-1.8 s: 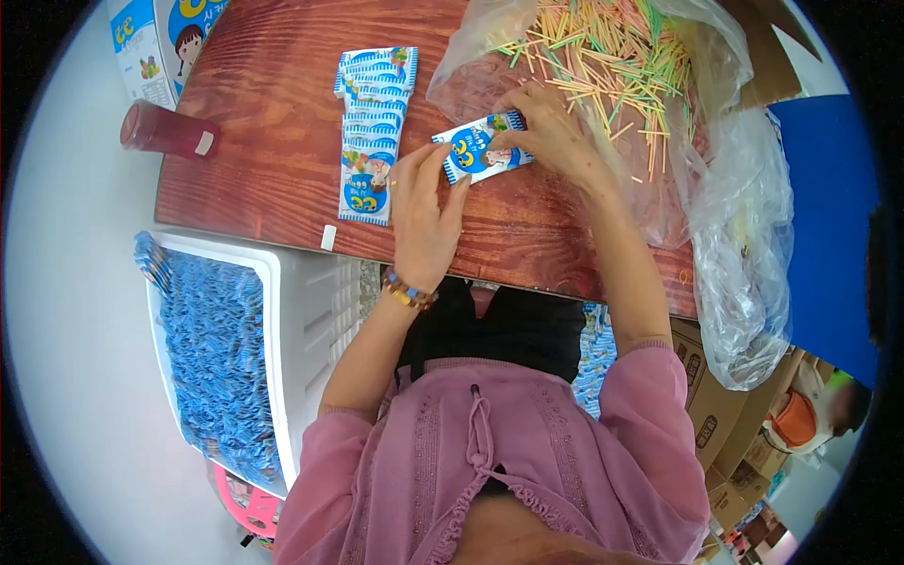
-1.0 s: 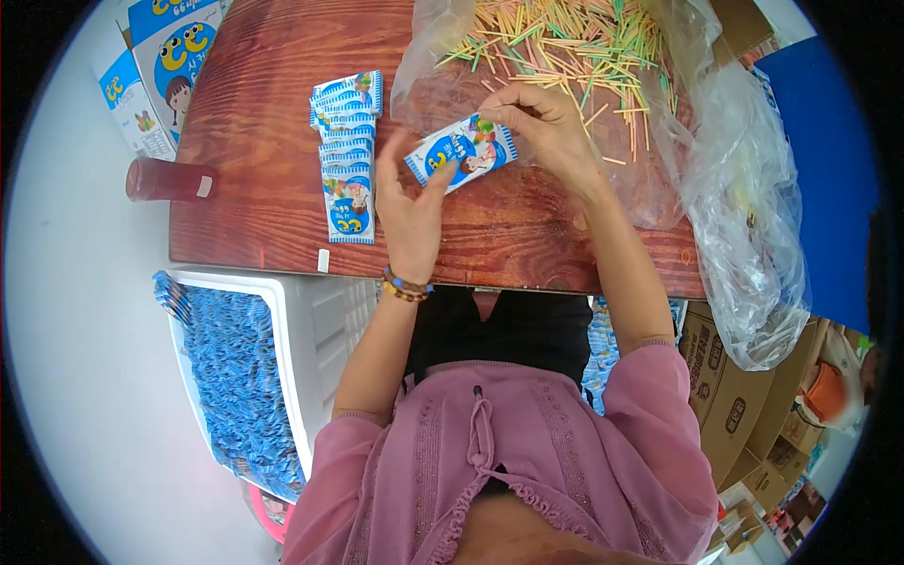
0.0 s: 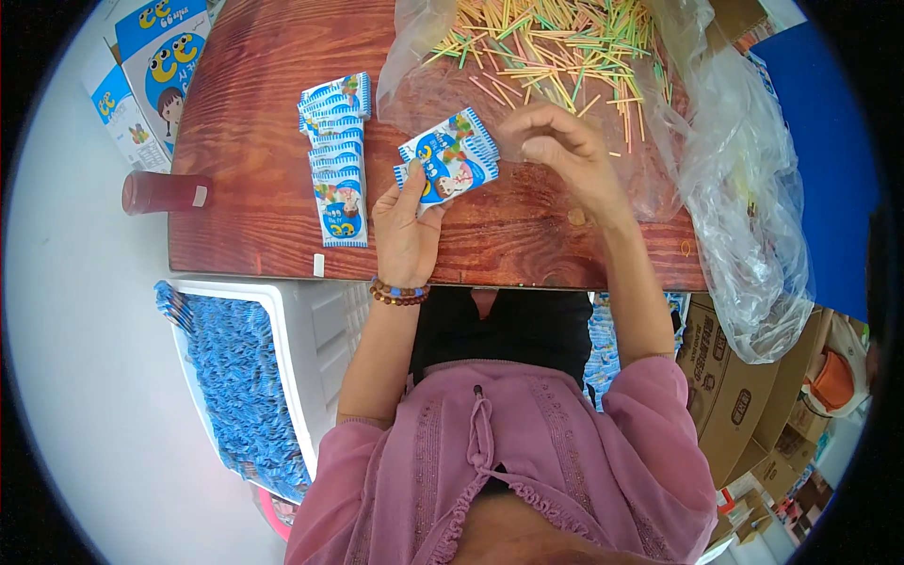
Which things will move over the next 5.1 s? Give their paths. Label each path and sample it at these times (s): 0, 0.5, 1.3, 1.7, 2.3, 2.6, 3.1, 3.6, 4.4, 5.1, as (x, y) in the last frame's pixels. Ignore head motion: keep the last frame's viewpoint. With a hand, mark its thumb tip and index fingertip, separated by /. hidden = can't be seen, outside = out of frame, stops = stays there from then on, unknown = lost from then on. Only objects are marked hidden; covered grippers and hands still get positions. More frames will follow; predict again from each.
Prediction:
blue and white candy packet: (446, 171) (470, 180) (460, 229) (467, 232) (469, 230) (469, 228) (464, 225) (465, 185) (480, 169) (454, 219)
bunch of pastel candy sticks: hidden hidden hidden hidden (593, 24) (615, 40) (605, 64) (612, 100) (534, 144) (488, 213)
left hand: (415, 168)/(431, 164) (436, 167)/(455, 161) (425, 224)/(438, 223) (433, 226)/(442, 226) (441, 227)/(446, 221) (438, 222)/(445, 216) (436, 222)/(442, 217) (428, 180)/(448, 167) (438, 164)/(462, 151) (420, 214)/(438, 201)
right hand: (516, 151)/(507, 140) (489, 207)/(471, 184) (601, 79)/(592, 37) (593, 61)/(576, 30) (596, 40)/(591, 32) (607, 38)/(601, 43) (593, 69)/(590, 68) (616, 88)/(597, 76) (538, 145)/(521, 113) (540, 78)/(535, 60)

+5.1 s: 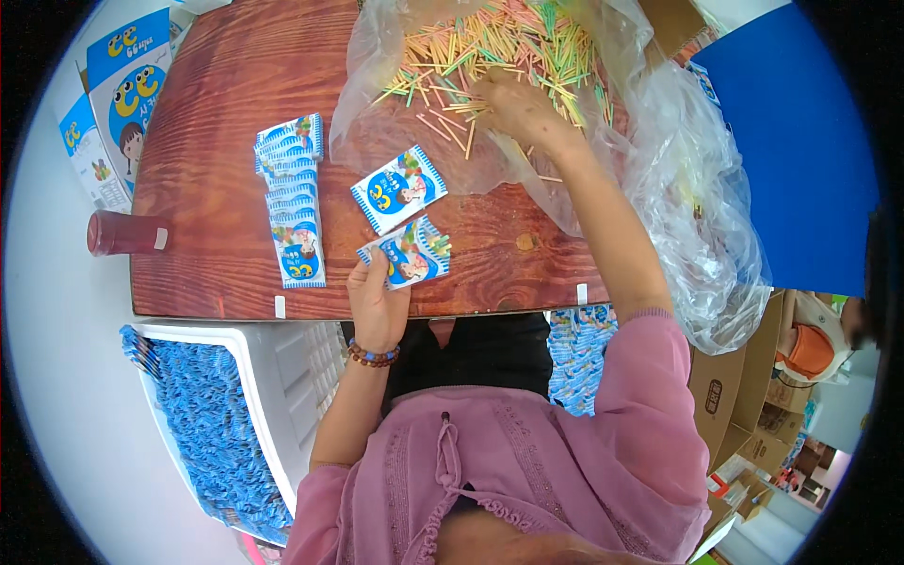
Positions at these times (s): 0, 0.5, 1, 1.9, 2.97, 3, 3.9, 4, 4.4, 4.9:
blue and white candy packet: (408, 254) (412, 253) (405, 253) (426, 194) (414, 168) (418, 166) (448, 203) (451, 201) (437, 200) (436, 209)
bunch of yellow and pink candy sticks: hidden hidden (539, 103) (489, 147) hidden hidden hidden hidden hidden hidden
yellow candy stick: hidden hidden hidden hidden (514, 118) (514, 118) (518, 182) (525, 169) (497, 178) (514, 169)
left hand: (376, 252)/(392, 238) (379, 252)/(395, 239) (374, 250)/(391, 237) (389, 192)/(409, 180) (384, 183)/(406, 163) (384, 182)/(406, 161) (448, 215)/(442, 185) (452, 214)/(451, 195) (442, 216)/(439, 195) (436, 224)/(432, 206)
right hand: (485, 111)/(481, 93) (485, 99)/(489, 92) (527, 104)/(531, 114) (473, 160)/(462, 154) (504, 109)/(479, 111) (499, 123)/(476, 125) (480, 192)/(474, 192) (478, 183)/(473, 182) (453, 192)/(442, 187) (465, 174)/(457, 174)

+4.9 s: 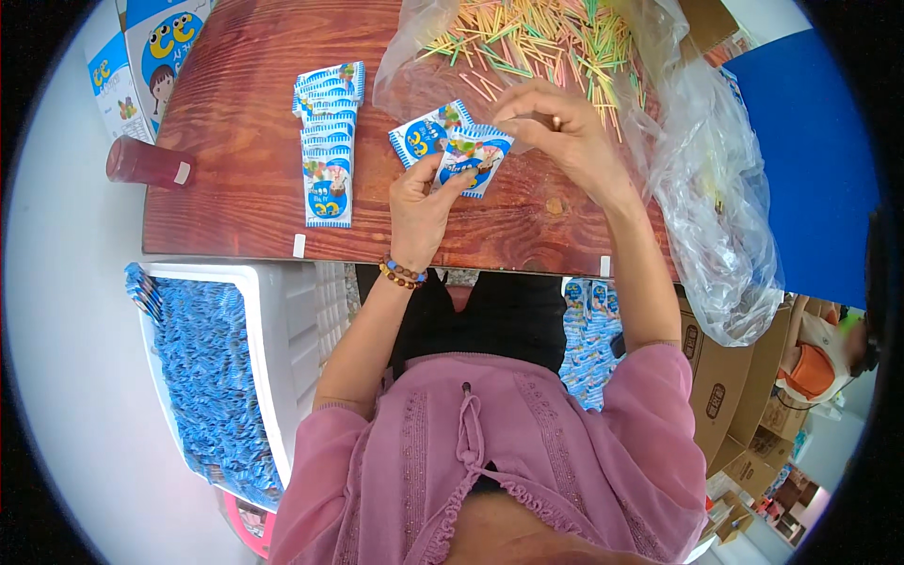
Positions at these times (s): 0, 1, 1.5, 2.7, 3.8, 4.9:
blue and white candy packet: (472, 160) (474, 171) (470, 174) (446, 158) (329, 190) (327, 200)
blue and white candy packet: (432, 134) (432, 134) (432, 134) (432, 134) (432, 134) (455, 121)
yellow candy stick: (555, 123) (507, 131) (502, 139) (520, 120) hidden hidden
left hand: (470, 174)/(467, 158) (471, 180)/(471, 164) (470, 181)/(468, 164) (441, 162)/(448, 147) (330, 205)/(302, 184) (324, 206)/(287, 187)
right hand: (508, 122)/(500, 122) (500, 145)/(493, 136) (487, 151)/(485, 143) (518, 87)/(509, 93) (339, 178)/(360, 187) (480, 96)/(481, 95)

